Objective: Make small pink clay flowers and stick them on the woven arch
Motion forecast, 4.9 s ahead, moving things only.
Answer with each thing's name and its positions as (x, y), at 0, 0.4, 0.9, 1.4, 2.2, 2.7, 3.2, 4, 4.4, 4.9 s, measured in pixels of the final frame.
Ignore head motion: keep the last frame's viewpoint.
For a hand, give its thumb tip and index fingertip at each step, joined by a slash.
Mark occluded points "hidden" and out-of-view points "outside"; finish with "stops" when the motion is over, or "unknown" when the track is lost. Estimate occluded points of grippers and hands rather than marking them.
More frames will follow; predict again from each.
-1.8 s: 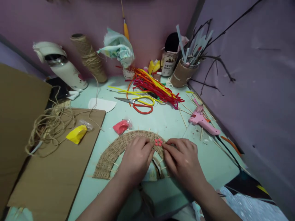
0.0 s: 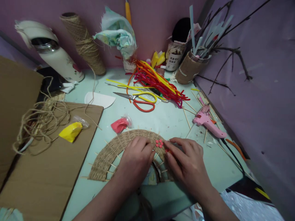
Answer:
left hand: (152, 150)/(155, 147) (152, 150)/(154, 148) (153, 150)/(155, 148) (152, 150)/(155, 147) (152, 150)/(155, 148) (153, 150)/(154, 139) stops
right hand: (170, 152)/(164, 142) (166, 156)/(160, 149) (169, 148)/(163, 140) (167, 145)/(161, 139) (163, 146)/(156, 138) (165, 146)/(157, 138) (167, 145)/(159, 140) (167, 146)/(159, 138) (169, 151)/(161, 145) (169, 152)/(162, 141)

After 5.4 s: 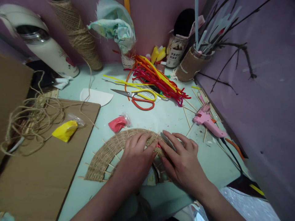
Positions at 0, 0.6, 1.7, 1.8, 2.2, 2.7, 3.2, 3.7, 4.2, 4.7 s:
left hand: (153, 151)/(158, 141) (154, 150)/(157, 139) (154, 151)/(155, 137) (154, 151)/(155, 137) (154, 151)/(156, 136) (155, 152)/(155, 136) (155, 151)/(156, 136) (154, 152)/(157, 142) (144, 157)/(145, 141) (118, 121)/(114, 118)
right hand: (164, 154)/(158, 141) (164, 157)/(159, 145) (167, 154)/(162, 139) (165, 157)/(159, 142) (166, 156)/(160, 140) (167, 157)/(161, 142) (172, 158)/(165, 143) (178, 148)/(169, 134) (161, 117)/(153, 116) (159, 122)/(154, 124)

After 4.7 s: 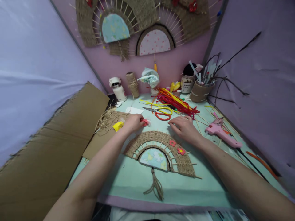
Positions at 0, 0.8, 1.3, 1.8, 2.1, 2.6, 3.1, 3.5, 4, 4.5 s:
bag of yellow clay: (118, 126) (130, 122) (161, 131) (162, 131) (161, 131) (162, 132) (153, 129) (134, 125) (132, 128) (132, 128)
left hand: (146, 122)/(143, 122) (134, 124)/(132, 118) (160, 133)/(163, 125) (160, 134)/(164, 126) (159, 134)/(163, 127) (159, 134)/(164, 129) (152, 130)/(154, 125) (143, 125)/(138, 118) (168, 131)/(166, 130) (161, 129)/(161, 135)
right hand: (171, 123)/(168, 126) (170, 123)/(167, 122) (168, 129)/(168, 129) (172, 128)/(168, 132) (168, 131)/(163, 132) (168, 132)/(165, 132) (171, 130)/(171, 132) (169, 125)/(169, 126) (168, 129)/(162, 125) (172, 123)/(167, 123)

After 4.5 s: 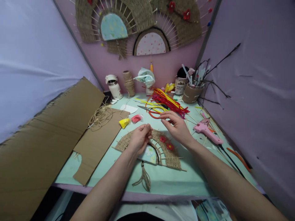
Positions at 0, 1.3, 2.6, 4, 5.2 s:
small yellow clay ball: hidden (149, 129) hidden hidden (161, 137)
left hand: (152, 124)/(151, 131) (150, 124)/(148, 122) (154, 129)/(150, 121) (149, 122)/(152, 123) (156, 137)/(159, 134)
right hand: (162, 119)/(158, 119) (160, 121)/(157, 122) (159, 123)/(156, 123) (163, 137)/(162, 138) (167, 142)/(161, 136)

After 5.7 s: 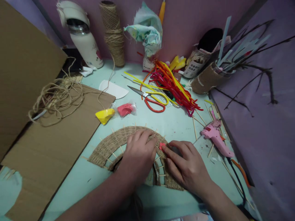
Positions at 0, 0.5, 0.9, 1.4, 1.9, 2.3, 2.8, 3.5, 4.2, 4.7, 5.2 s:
left hand: (154, 145)/(159, 139) (154, 146)/(159, 139) (154, 146)/(159, 139) (156, 146)/(159, 137) (156, 142)/(155, 145) (144, 131)/(141, 113) (122, 111)/(120, 101) (123, 106)/(125, 104) (126, 116)/(132, 115) (123, 109)/(124, 107) (117, 107)/(118, 105)
right hand: (169, 157)/(162, 147) (176, 157)/(168, 143) (170, 159)/(163, 146) (188, 152)/(183, 142) (193, 143)/(184, 138) (196, 144)/(186, 140) (186, 113)/(177, 112) (166, 119)/(160, 121) (163, 120)/(158, 123) (159, 120)/(154, 122) (126, 109)/(123, 105)

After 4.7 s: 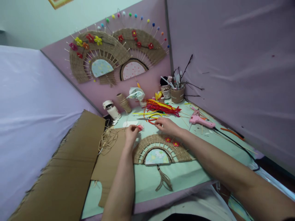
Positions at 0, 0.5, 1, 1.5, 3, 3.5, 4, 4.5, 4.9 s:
bag of pink clay: (140, 128) (137, 129) (144, 125) (145, 125) (141, 125) stops
right hand: (156, 124)/(154, 127) (140, 128)/(138, 127) (145, 122)/(146, 125) (146, 120)/(149, 123) (145, 119)/(146, 122) (146, 123)/(148, 123) (146, 123)/(149, 123) (147, 125)/(145, 124) (145, 126)/(144, 125)

